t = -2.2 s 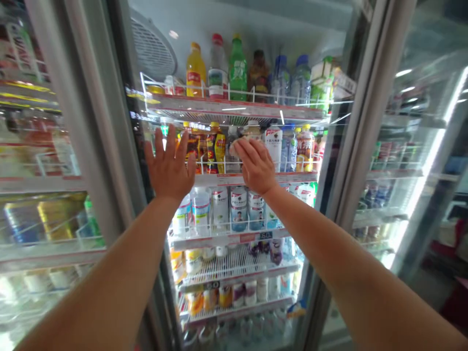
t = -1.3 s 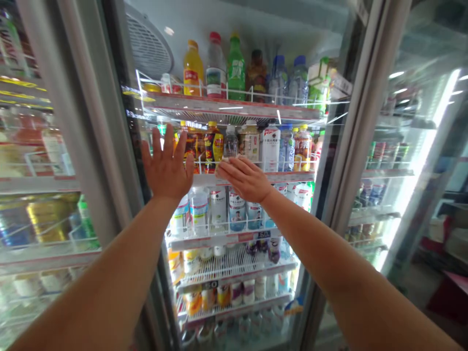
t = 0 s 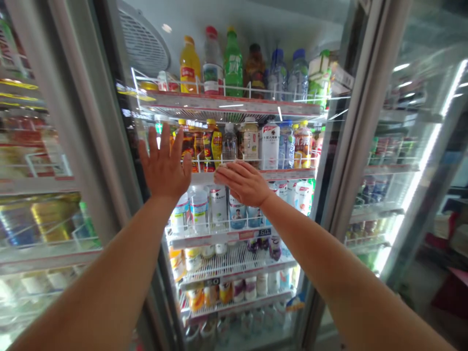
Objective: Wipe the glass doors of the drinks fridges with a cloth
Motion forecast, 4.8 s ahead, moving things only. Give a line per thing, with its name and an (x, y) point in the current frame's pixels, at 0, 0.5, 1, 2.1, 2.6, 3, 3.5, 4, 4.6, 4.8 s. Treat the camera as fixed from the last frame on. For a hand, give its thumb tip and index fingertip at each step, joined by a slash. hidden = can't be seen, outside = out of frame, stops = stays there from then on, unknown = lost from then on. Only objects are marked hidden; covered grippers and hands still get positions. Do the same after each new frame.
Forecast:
crumpled beige patterned cloth: (225, 175) (238, 159) (245, 151) (252, 163) (248, 171) (249, 171) (260, 159) (261, 162) (244, 179) (259, 164)
left hand: (191, 155)/(182, 128) (190, 156)/(181, 129) (191, 157)/(183, 132) (188, 153)/(178, 137) (188, 152)/(180, 137) (185, 153)/(180, 136) (181, 153)/(176, 136) (184, 155)/(182, 136) stops
right hand: (229, 187)/(213, 177) (240, 171)/(231, 152) (253, 163)/(241, 164) (255, 178)/(245, 160) (251, 185)/(236, 171) (252, 185)/(239, 170) (261, 175)/(252, 156) (263, 177)/(252, 158) (250, 193)/(233, 182) (262, 178)/(253, 158)

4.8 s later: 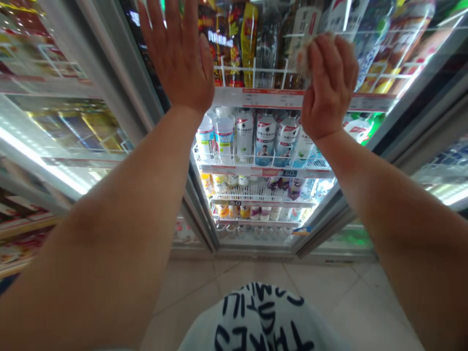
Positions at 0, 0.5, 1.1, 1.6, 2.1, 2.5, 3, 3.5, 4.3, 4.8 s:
crumpled beige patterned cloth: (318, 56) (296, 62) (247, 61) (265, 32) (259, 40) (253, 96) (315, 89) (336, 72) (318, 97) (382, 125)
left hand: (200, 28)/outside (201, 33)/outside (195, 47)/outside (196, 46)/outside (195, 41)/outside (193, 46)/outside (186, 37)/outside (194, 45)/outside (186, 38)/outside (188, 38)/outside
right hand: (313, 88)/(311, 41) (297, 84)/(285, 47) (248, 91)/(226, 68) (266, 62)/(256, 25) (264, 70)/(249, 32) (253, 119)/(231, 111) (308, 117)/(296, 91) (326, 104)/(331, 65) (309, 126)/(305, 96) (313, 138)/(306, 115)

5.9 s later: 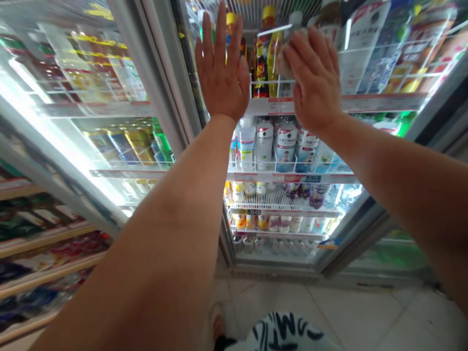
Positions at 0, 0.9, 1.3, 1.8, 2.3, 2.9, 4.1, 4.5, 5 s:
crumpled beige patterned cloth: (296, 56) (259, 58) (257, 80) (268, 100) (275, 97) (240, 72) (270, 111) (288, 121) (304, 125)
left hand: (241, 63)/(237, 21) (252, 73)/(251, 40) (272, 101)/(255, 59) (281, 129)/(277, 81) (283, 117)/(288, 90) (247, 101)/(254, 70) (270, 121)/(283, 99) (289, 132)/(297, 107) (299, 133)/(318, 120)
right hand: (293, 85)/(281, 53) (339, 86)/(341, 47) (336, 92)/(338, 47) (343, 89)/(341, 46) (341, 91)/(343, 46) (338, 92)/(346, 47) (339, 90)/(345, 48) (342, 88)/(343, 48) (349, 87)/(341, 50)

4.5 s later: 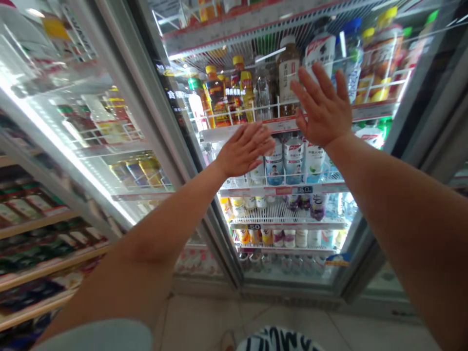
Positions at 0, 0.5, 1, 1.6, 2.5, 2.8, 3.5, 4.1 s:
crumpled beige patterned cloth: (260, 142) (276, 144) (279, 140) (250, 98) (232, 122) (243, 140) (228, 138) (224, 138)
left hand: (260, 152)/(267, 129) (271, 151)/(287, 138) (275, 151)/(292, 142) (264, 124)/(273, 100) (242, 142)/(247, 121) (246, 156)/(253, 136) (242, 148)/(236, 121) (238, 150)/(218, 120)
right hand: (299, 111)/(290, 81) (305, 109)/(290, 82) (306, 109)/(291, 80) (305, 109)/(292, 81) (303, 110)/(294, 81) (304, 108)/(295, 82) (233, 149)/(218, 144) (229, 150)/(208, 134)

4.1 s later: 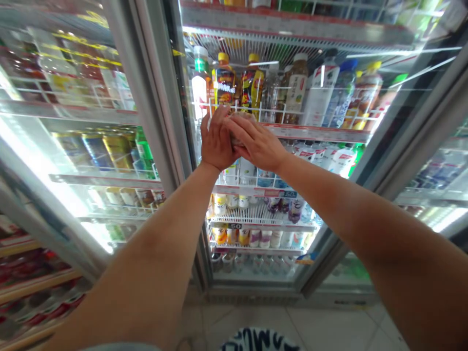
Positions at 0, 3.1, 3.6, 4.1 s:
left hand: (245, 147)/(232, 113) (51, 140)/(73, 119) (44, 177)/(62, 154) (7, 179)/(17, 153)

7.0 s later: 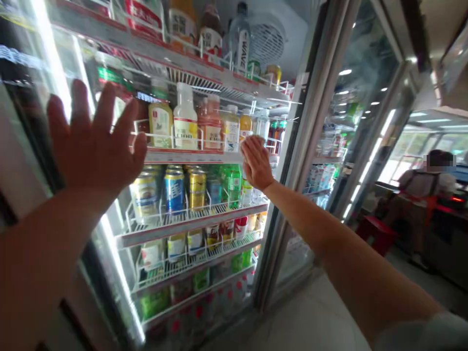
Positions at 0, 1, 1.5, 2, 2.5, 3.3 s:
crumpled beige patterned cloth: (252, 147) (281, 158) (280, 167) (273, 192) (253, 164) (208, 144)
right hand: (250, 155)/(244, 138) (271, 164)/(277, 150) (269, 174)/(273, 158) (262, 197)/(269, 181) (243, 175)/(240, 158) (199, 160)/(184, 141)

